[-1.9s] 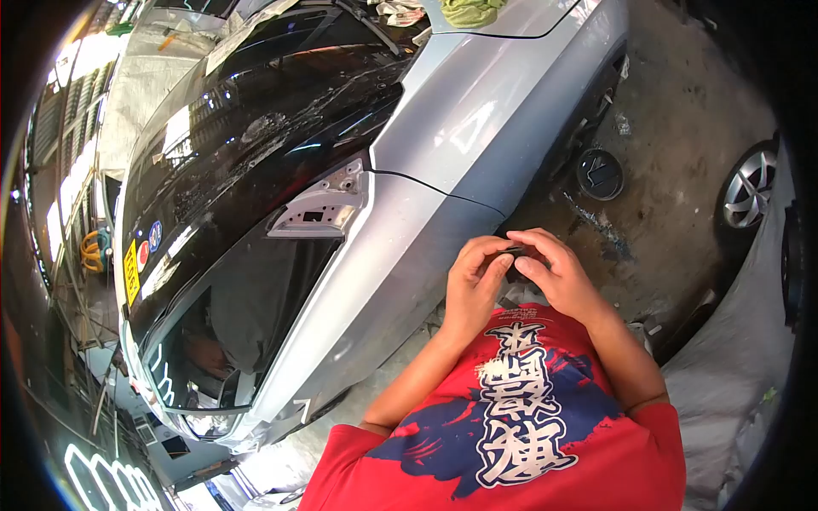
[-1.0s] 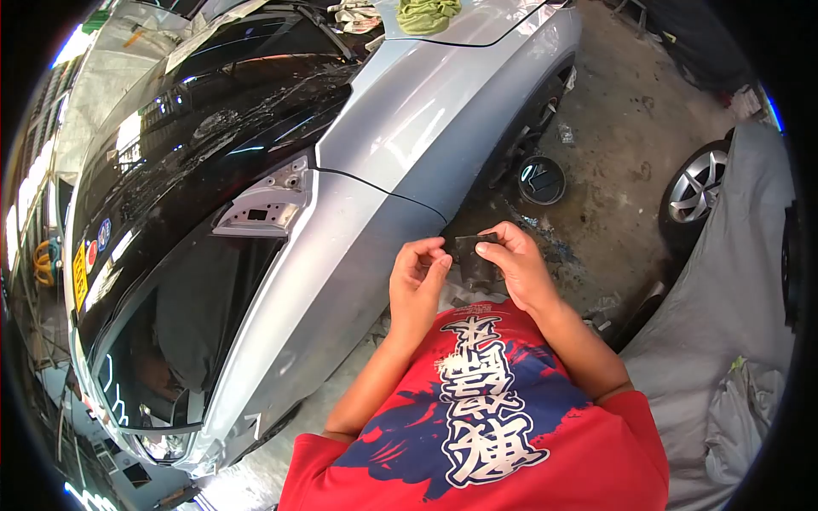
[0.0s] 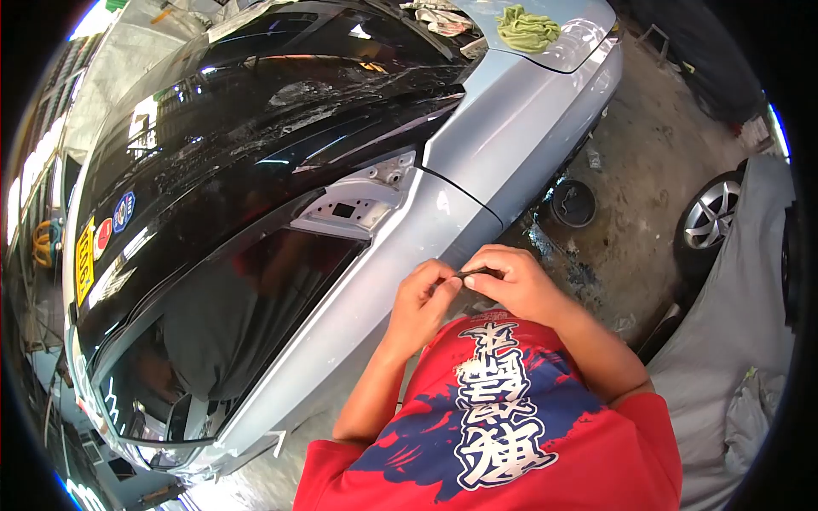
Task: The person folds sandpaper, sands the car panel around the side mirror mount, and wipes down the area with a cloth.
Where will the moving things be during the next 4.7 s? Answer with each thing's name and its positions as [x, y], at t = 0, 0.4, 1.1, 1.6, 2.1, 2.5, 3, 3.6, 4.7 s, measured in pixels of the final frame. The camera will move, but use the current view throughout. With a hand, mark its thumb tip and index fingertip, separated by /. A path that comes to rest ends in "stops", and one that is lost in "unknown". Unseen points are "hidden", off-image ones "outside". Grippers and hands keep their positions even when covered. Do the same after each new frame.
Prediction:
black sandpaper piece: [473, 272] [428, 229] [379, 186] [371, 184] [372, 180] [367, 201] [360, 229] hidden [370, 179]
left hand: [454, 283]/[451, 286] [394, 270]/[395, 263] [384, 290]/[373, 289] [384, 291]/[373, 288] [386, 291]/[375, 285] [385, 289]/[373, 284] [385, 289]/[374, 284] [384, 288]/[374, 286] [281, 329]/[292, 334]
right hand: [470, 280]/[467, 278] [424, 233]/[423, 227] [386, 193]/[379, 181] [382, 194]/[373, 181] [384, 194]/[373, 181] [391, 195]/[382, 180] [373, 233]/[374, 224] [394, 212]/[392, 206] [370, 179]/[366, 173]

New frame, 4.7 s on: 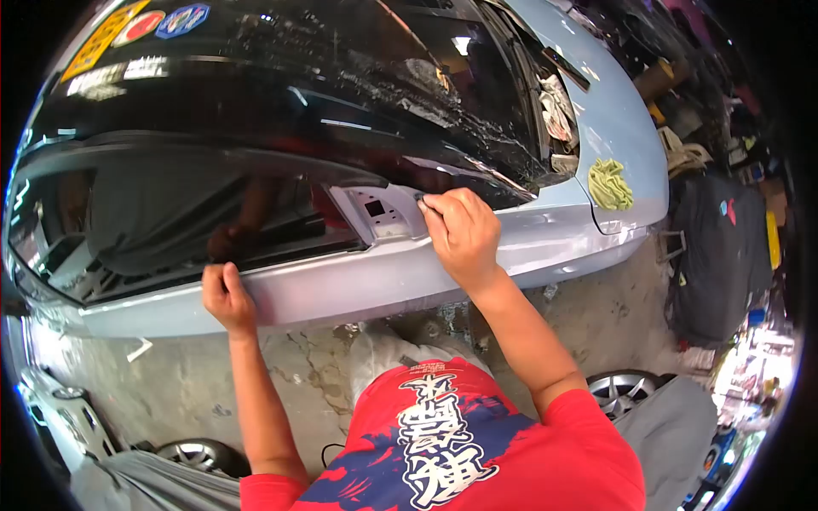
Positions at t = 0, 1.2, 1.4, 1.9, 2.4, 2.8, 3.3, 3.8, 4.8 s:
black sandpaper piece: [428, 207] [431, 213] [456, 270] [479, 329] [495, 329] [489, 332] [505, 335] [477, 336] [451, 302]
left hand: [225, 263]/[231, 274] [221, 262]/[226, 267] [239, 273]/[244, 277] [480, 352]/[476, 321] [477, 344]/[478, 315] [453, 342]/[449, 309] [509, 364]/[497, 311] [490, 350]/[482, 346] [433, 305]/[433, 306]
right hand: [426, 205]/[433, 201] [430, 212]/[434, 208] [455, 261]/[458, 245] [488, 341]/[486, 323] [513, 334]/[510, 332] [524, 324]/[524, 324] [518, 317]/[513, 320] [490, 335]/[485, 313] [452, 309]/[453, 302]

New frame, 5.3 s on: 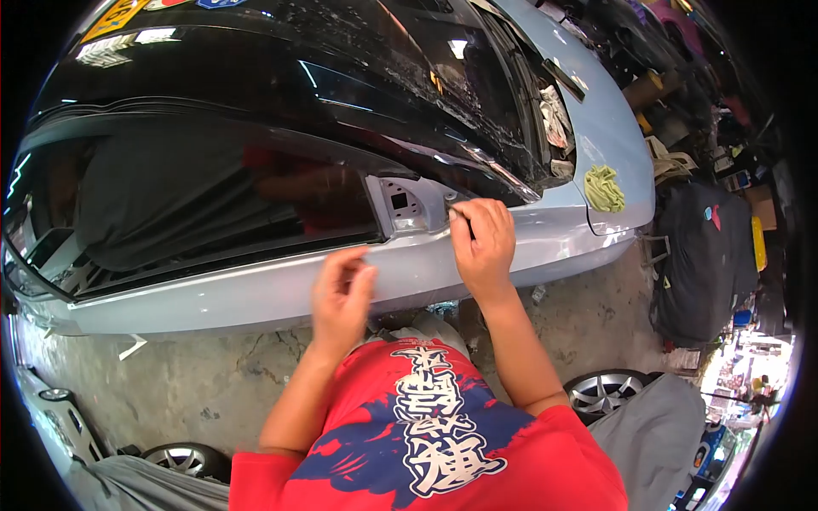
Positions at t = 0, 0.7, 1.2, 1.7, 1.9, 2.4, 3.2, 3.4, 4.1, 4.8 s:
black sandpaper piece: [463, 221] [455, 214] [456, 215] [456, 214] [454, 211] [454, 209] [455, 213] [453, 209] [457, 213] [449, 208]
left hand: [369, 272]/[364, 252] [269, 280]/[268, 282] stops
right hand: [456, 215]/[458, 209] [450, 203]/[451, 195] [450, 203]/[450, 195] stops

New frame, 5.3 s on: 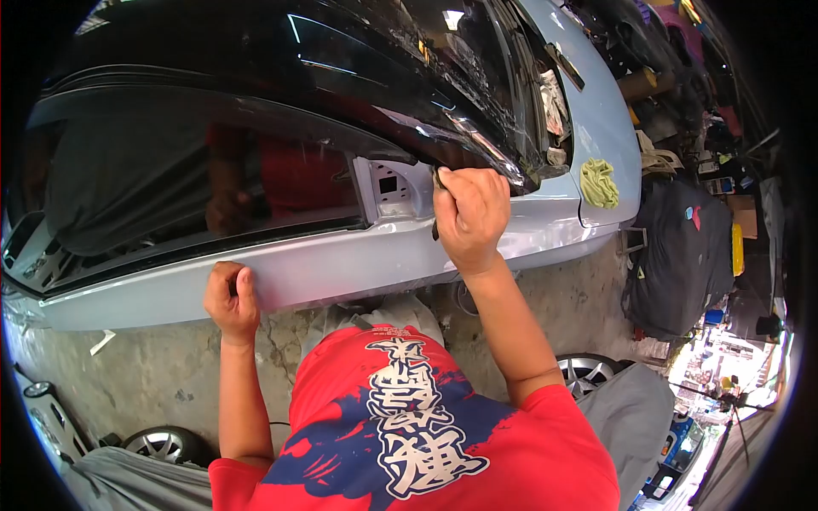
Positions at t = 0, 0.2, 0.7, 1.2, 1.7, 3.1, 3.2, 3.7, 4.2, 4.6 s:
black sandpaper piece: [446, 195] [446, 196] [448, 200] [455, 217] [534, 270] [534, 318] [534, 311] [516, 295] [504, 294] [481, 309]
left hand: [240, 266]/[242, 271] [240, 266]/[242, 271] [243, 267]/[241, 271] [269, 265]/[266, 267] [481, 217]/[422, 172] [479, 240]/[440, 210] [486, 259]/[461, 236] [517, 308]/[514, 290] [501, 310]/[494, 297] [459, 307]/[456, 304]
right hand: [440, 187]/[442, 174] [443, 188]/[443, 175] [441, 193]/[444, 176] [451, 206]/[452, 193] [524, 265]/[529, 261] [535, 300]/[539, 284] [528, 303]/[535, 292] [524, 290]/[512, 282] [504, 295]/[497, 286] [472, 305]/[469, 298]

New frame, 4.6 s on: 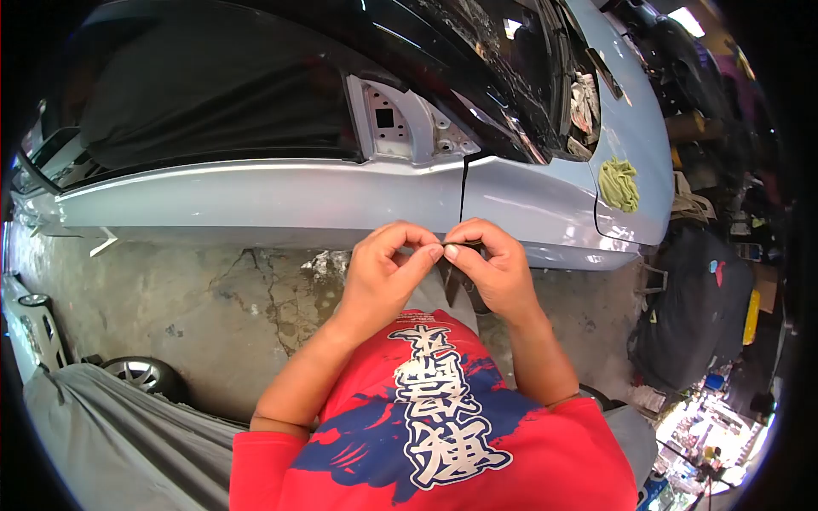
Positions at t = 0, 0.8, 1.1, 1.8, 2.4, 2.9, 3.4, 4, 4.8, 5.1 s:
black sandpaper piece: [456, 258] [444, 148] [438, 144] [439, 148] [438, 139] [436, 134] [439, 148] [436, 139] [445, 163] [439, 160]
left hand: [431, 248]/[430, 246] [298, 185]/[307, 185] [301, 185]/[311, 189] [303, 184]/[313, 188] [303, 183]/[313, 187] [304, 182]/[313, 187] [303, 182]/[313, 187] [304, 183]/[315, 189] [301, 178]/[310, 182] [300, 177]/[310, 181]
right hand: [447, 252]/[447, 245] [439, 127]/[442, 122] [435, 121]/[438, 117] [436, 127]/[436, 117] [434, 122]/[434, 113] [432, 117]/[431, 110] [437, 129]/[435, 119] [432, 119]/[431, 109] [441, 142]/[443, 130] [438, 130]/[443, 124]

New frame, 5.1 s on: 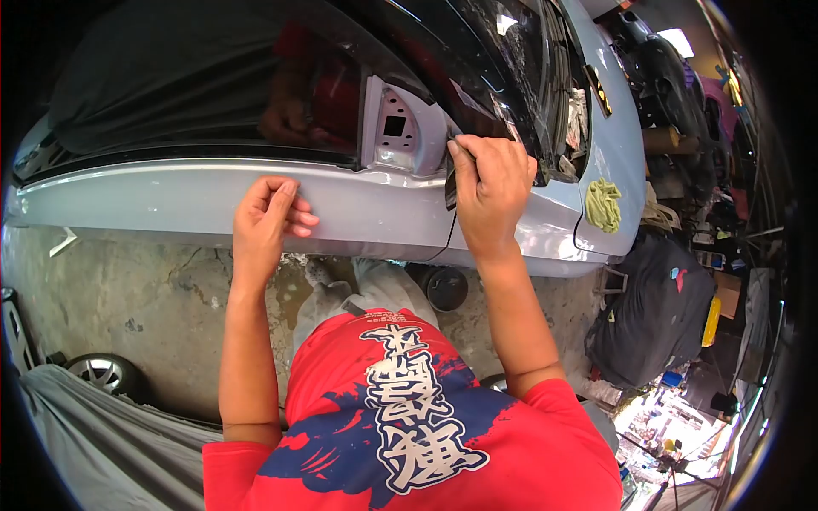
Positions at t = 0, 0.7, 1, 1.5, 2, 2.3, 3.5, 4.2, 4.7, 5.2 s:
black sandpaper piece: [451, 181] [444, 181] [445, 181] [444, 182] [446, 177] [446, 181] [456, 238] [540, 300] [547, 301] [551, 302]
left hand: [288, 183]/[298, 187] [290, 183]/[300, 187] [290, 183]/[301, 189] [290, 183]/[300, 188] [293, 186]/[301, 191] [291, 185]/[301, 191] [325, 188]/[328, 187] [438, 115]/[419, 139] [441, 136]/[422, 149] [437, 156]/[421, 163]
right hand: [453, 148]/[462, 143] [450, 141]/[458, 139] [451, 140]/[457, 138] [450, 139]/[456, 135] [450, 133]/[457, 131] [451, 142]/[456, 139] [452, 206]/[461, 205] [535, 286]/[540, 285] [542, 290]/[548, 290] [546, 293]/[551, 292]

